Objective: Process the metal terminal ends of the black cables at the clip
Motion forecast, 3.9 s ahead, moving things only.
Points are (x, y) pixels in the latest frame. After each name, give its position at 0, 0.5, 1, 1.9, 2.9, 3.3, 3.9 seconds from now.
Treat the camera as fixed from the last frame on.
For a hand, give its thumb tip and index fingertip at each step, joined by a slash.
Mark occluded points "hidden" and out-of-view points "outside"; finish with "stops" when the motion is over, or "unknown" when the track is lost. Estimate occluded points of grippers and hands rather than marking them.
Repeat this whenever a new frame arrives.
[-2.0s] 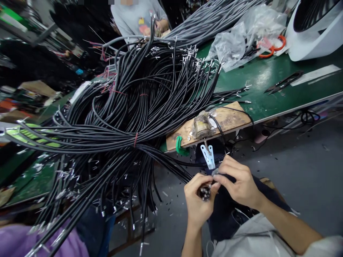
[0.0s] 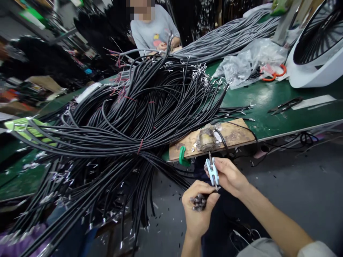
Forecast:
bunch of black cables with metal ends: (199, 201) (201, 208) (207, 214) (201, 212) (203, 208) (194, 202) (197, 200)
left hand: (218, 193)/(216, 194) (220, 199)/(224, 199) (218, 200)/(218, 200) (215, 197)/(219, 212) (223, 202)/(220, 204) (213, 196)/(211, 195) (216, 192)/(218, 193)
right hand: (213, 160)/(209, 171) (231, 172)/(227, 173) (223, 191)/(219, 194) (223, 187)/(217, 189) (217, 185)/(220, 189) (215, 159)/(199, 168) (221, 153)/(206, 169)

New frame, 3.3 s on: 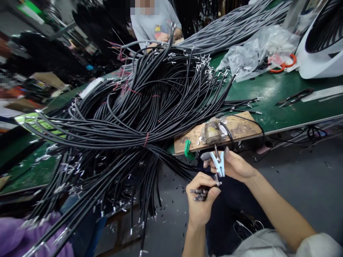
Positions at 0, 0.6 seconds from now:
right hand: (221, 150)/(205, 160) (226, 146)/(211, 161)

